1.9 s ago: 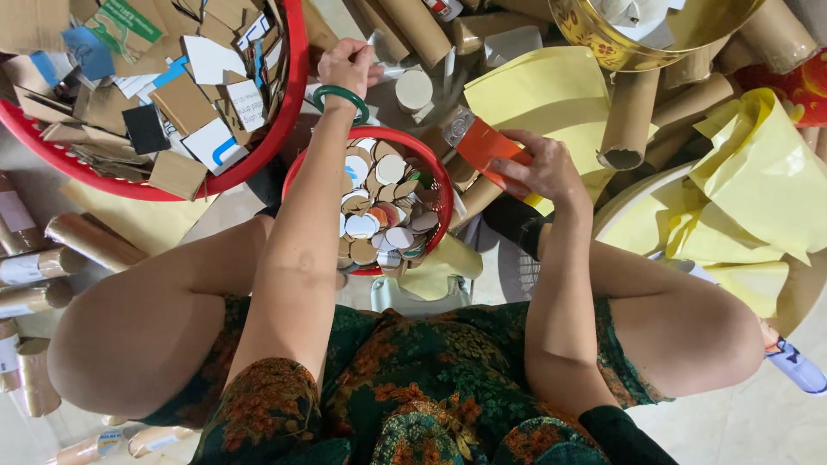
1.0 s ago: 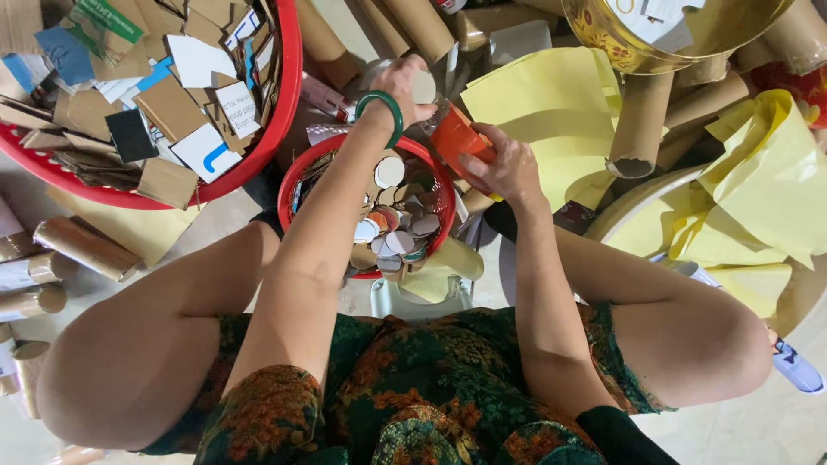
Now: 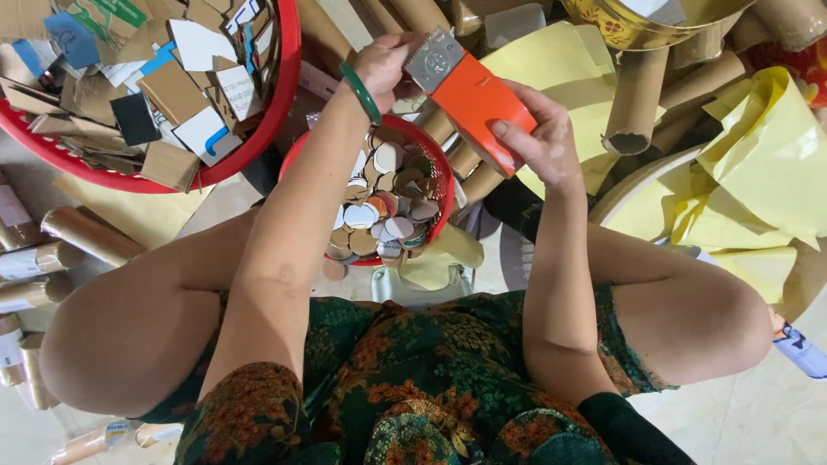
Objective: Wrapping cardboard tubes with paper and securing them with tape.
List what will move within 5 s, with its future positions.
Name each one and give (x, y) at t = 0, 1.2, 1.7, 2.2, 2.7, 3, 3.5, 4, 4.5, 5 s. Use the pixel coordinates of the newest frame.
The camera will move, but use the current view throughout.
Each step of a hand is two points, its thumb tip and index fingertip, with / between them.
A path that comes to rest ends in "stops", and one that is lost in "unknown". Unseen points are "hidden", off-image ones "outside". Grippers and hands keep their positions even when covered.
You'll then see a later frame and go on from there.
orange tape dispenser: (478, 106) (469, 112) (541, 83) (550, 77) (513, 141) (533, 180) stops
capped brown cardboard tube: (410, 96) hidden (419, 64) (425, 64) (385, 81) (427, 95) (480, 127) (442, 151) (519, 290) (519, 290)
white shipping label: hidden hidden hidden hidden hidden hidden hidden (466, 77) (432, 106) (422, 105)
left hand: (423, 37)/(431, 45) (438, 77)/(427, 48) outside (388, 24)/(372, 23) (326, 27)/(344, 13) (354, 45)/(388, 42) (418, 77)/(430, 79) (413, 137)/(395, 117) (427, 116)/(437, 99) (440, 118)/(427, 90)
right hand: (495, 129)/(496, 88) (457, 139)/(474, 110) (519, 100)/(525, 87) (528, 92)/(544, 75) (476, 172)/(499, 129) (492, 137)/(505, 123) outside (486, 98)/(491, 81) (462, 126)/(463, 113) (460, 144)/(458, 143)

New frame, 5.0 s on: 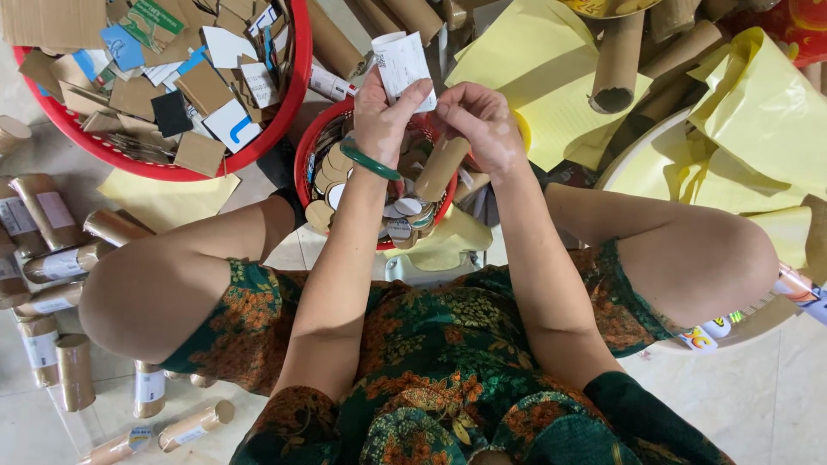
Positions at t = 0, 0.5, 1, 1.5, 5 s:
capped brown cardboard tube: (442, 165) (442, 165) (442, 165) (442, 165) (502, 174)
white shipping label: (404, 71) (428, 61) (469, 69) (466, 68) hidden
left hand: (423, 83)/(409, 57) (428, 82)/(389, 50) (453, 101)/(451, 92) (453, 99)/(452, 92) (467, 182)/(470, 147)
right hand: (444, 108)/(443, 109) (449, 100)/(450, 104) (460, 98)/(463, 101) (463, 98)/(466, 100) unknown

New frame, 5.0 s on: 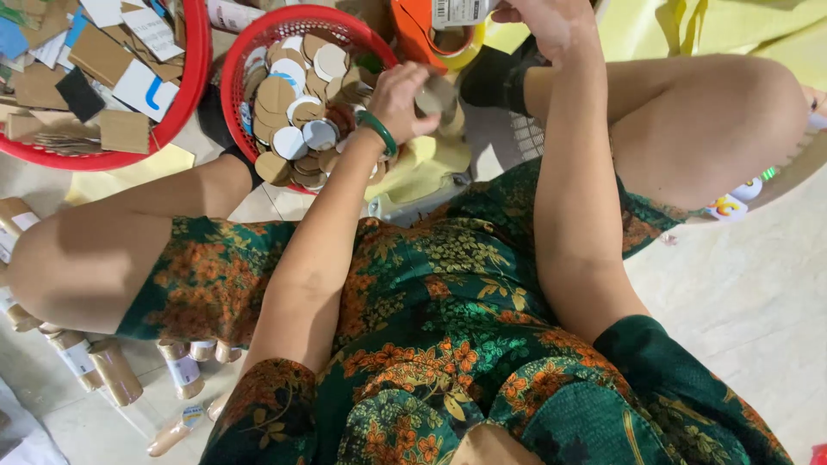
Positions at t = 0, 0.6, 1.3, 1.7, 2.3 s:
capped brown cardboard tube: (438, 102) (342, 70) (352, 46) (348, 44) (348, 35)
white shipping label: hidden (400, 2) (379, 38) (379, 35) (356, 40)
left hand: (433, 115)/(427, 73) (293, 33)/(338, 19) (304, 17)/(353, 5) (343, 35)/(349, 4) (318, 28)/(349, 11)

